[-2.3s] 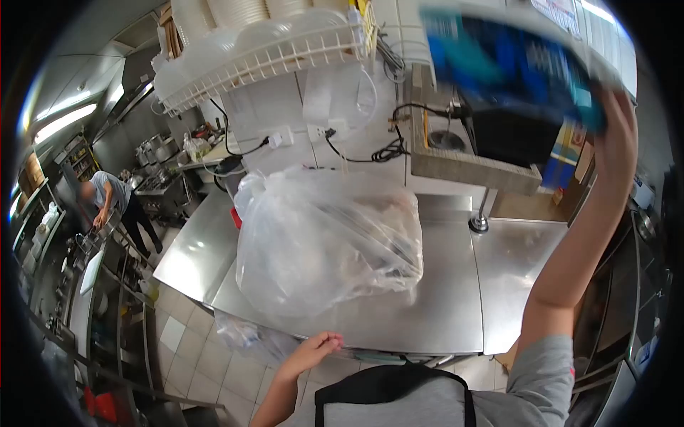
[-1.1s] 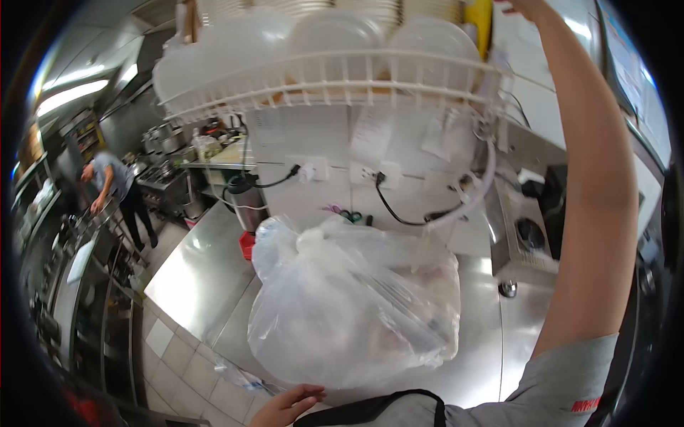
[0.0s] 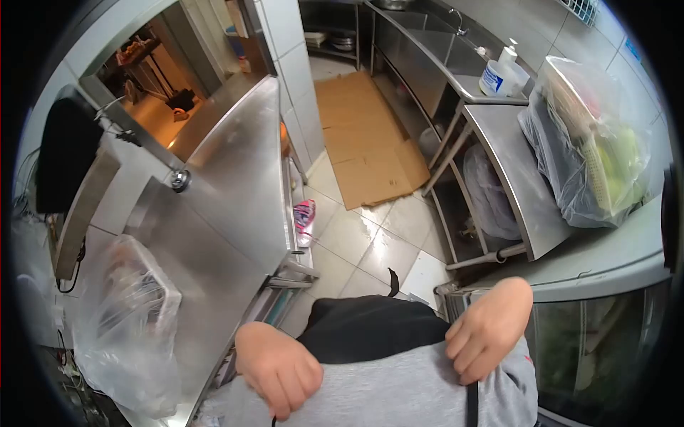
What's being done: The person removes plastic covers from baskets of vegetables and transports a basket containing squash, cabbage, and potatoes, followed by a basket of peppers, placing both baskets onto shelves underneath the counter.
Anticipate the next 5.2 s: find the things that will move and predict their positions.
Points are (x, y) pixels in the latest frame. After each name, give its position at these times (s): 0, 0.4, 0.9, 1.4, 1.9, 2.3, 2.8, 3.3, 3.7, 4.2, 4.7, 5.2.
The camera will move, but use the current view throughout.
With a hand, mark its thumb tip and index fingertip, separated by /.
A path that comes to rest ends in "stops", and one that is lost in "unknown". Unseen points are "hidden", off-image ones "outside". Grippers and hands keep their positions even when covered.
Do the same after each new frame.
stainless steel mixing bowl: (393, 3) (393, 3) (393, 3) (393, 3) (393, 3) (393, 3) (393, 3) outside outside outside outside outside
left hand: (274, 413)/(283, 411) (382, 195)/(391, 207) (356, 62)/(361, 67) (360, 46)/(363, 49) (375, 26)/(378, 28) (340, 12)/(342, 13) outside outside outside outside outside (304, 2)/(308, 8)
right hand: (484, 383)/(465, 381) (512, 218)/(500, 220) (433, 91)/(430, 90) (424, 42)/(419, 39) (415, 10)/(414, 11) outside/(381, 1) outside outside outside outside outside (321, 3)/(321, 3)

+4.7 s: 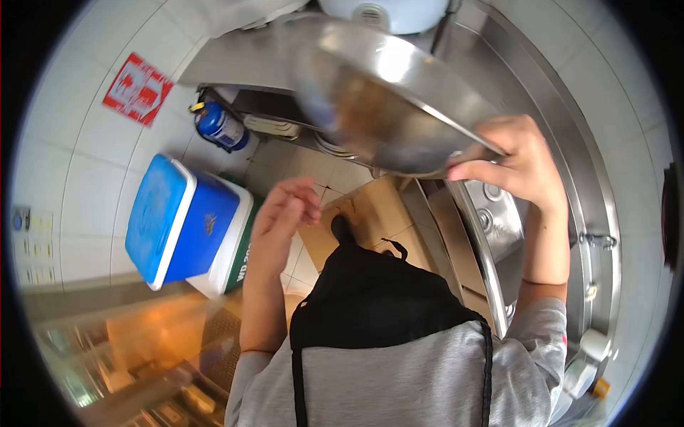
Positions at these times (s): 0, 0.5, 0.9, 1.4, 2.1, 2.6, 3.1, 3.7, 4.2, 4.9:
stainless steel mixing bowl: (390, 101) (257, 174) (313, 118) (338, 121) stops
small crumpled white wad: (591, 290) (591, 290) (591, 290) (591, 290) (591, 290) (593, 288) (542, 403) hidden hidden hidden
large clear plastic bag: (251, 13) (251, 13) (251, 13) (251, 13) (251, 13) (251, 13) (251, 13) (251, 13) (251, 13) outside
left hand: (294, 201)/(309, 184) (225, 218)/(247, 217) (220, 212)/(229, 212) (288, 169)/(295, 172) (512, 272)/(513, 266) (550, 275)/(551, 267) (541, 277)/(541, 268) (532, 238)/(525, 221) (406, 136)/(403, 125) (334, 18)/(341, 22)
right hand: (459, 180)/(469, 162) (279, 202)/(277, 190) (311, 146)/(313, 143) (333, 180)/(332, 179) (583, 296)/(582, 298) (594, 287)/(596, 294) (545, 399)/(541, 409) (603, 253)/(605, 256) (487, 15)/outside (542, 55)/(542, 61)

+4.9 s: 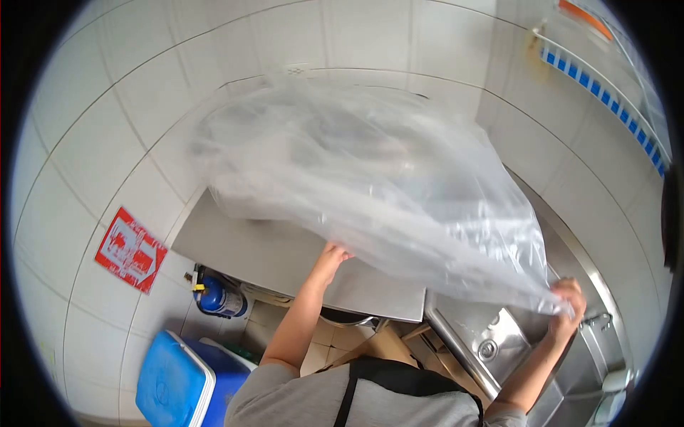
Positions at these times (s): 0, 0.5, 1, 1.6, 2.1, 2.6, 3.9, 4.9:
large clear plastic bag: (374, 181) (428, 259) (492, 362) outside hidden hidden hidden outside
left hand: (342, 233)/(346, 229) (526, 244)/(564, 248) unknown
right hand: (557, 306)/(555, 294) outside outside unknown

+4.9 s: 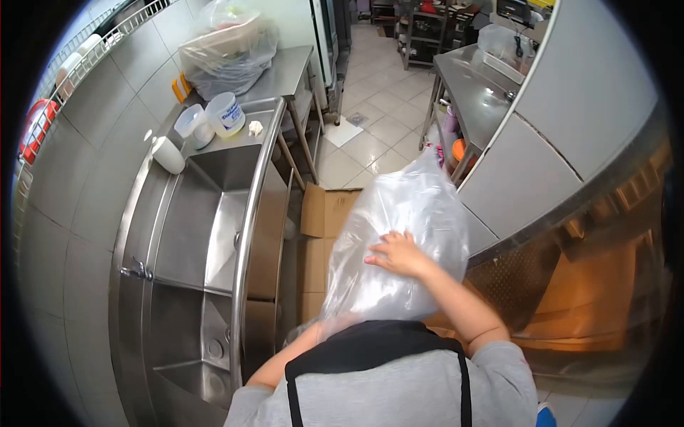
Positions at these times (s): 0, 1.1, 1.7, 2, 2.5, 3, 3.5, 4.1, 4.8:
large clear plastic bag: (395, 240) (403, 66) (472, 86) (483, 97) (477, 101) (493, 95) (486, 95) (502, 112) (501, 124)
left hand: (369, 318)/(371, 317) (346, 60)/(348, 56) (479, 79)/(485, 70) (488, 116)/(493, 116) (454, 89)/(458, 91) (482, 89)/(486, 85) (471, 80)/(466, 79) (502, 94)/(508, 90) (501, 103)/(507, 103)
right hand: (371, 256)/(376, 241) (441, 83)/(434, 81) (495, 122)/(490, 117) (488, 79)/(498, 78) (485, 98)/(487, 91) (516, 105)/(529, 107) (497, 90)/(506, 95) (508, 116)/(514, 111) (525, 135)/(530, 138)

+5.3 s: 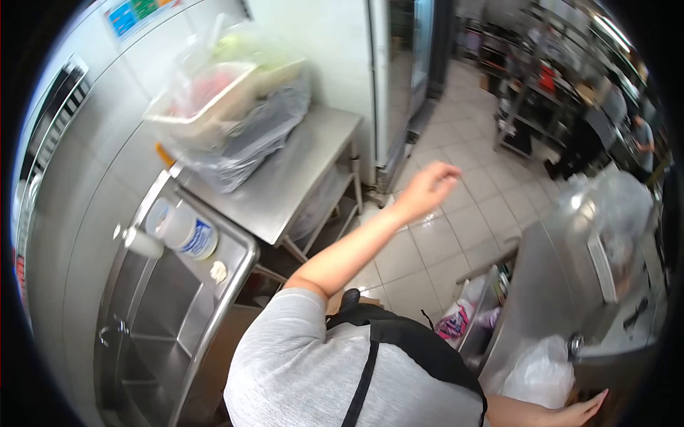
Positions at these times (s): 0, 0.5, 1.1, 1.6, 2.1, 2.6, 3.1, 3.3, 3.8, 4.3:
large clear plastic bag: (538, 376) (535, 377) (532, 378) (543, 398) (527, 426) (533, 391) (529, 382) (527, 377) stops
left hand: (454, 183)/(458, 173) (192, 157)/(195, 153) (250, 166)/(253, 163) (413, 181)/(416, 174) (531, 386)/(540, 386) (537, 412)/(560, 401) (508, 390)/(532, 379) (508, 390)/(533, 378) (502, 387)/(530, 379) unknown
right hand: (605, 394)/(606, 390) (594, 284)/(596, 276) (534, 325)/(549, 337) (520, 319)/(535, 311) (457, 425)/(466, 418) (524, 404)/(535, 408) outside outside outside (540, 424)/(550, 425)

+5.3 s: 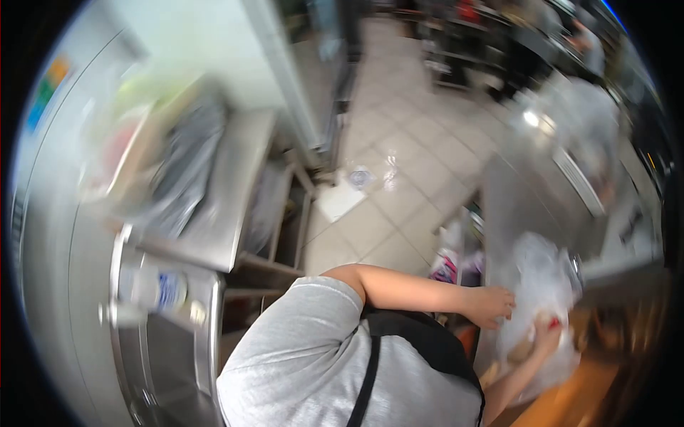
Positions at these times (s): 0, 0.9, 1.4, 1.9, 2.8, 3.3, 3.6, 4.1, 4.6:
clear plastic basket cover: (160, 155) (146, 171) (141, 153) (142, 141) (144, 135) (147, 145) (135, 141) (125, 150) (133, 152)
left hand: (497, 327)/(506, 314) (172, 224)/(181, 223) (168, 211)/(175, 204) (184, 157)/(188, 151) (140, 220)/(147, 201) (151, 202)/(153, 193) (137, 226)/(139, 224) (120, 227)/(118, 226) (132, 211)/(135, 206)
right hand: (538, 323)/(563, 320) (205, 176)/(205, 165) (206, 141)/(198, 160) (217, 123)/(218, 126) (201, 117)/(195, 124) (214, 79)/(210, 83) (212, 78)/(210, 80) (166, 81)/(166, 83) (158, 166)/(161, 172)

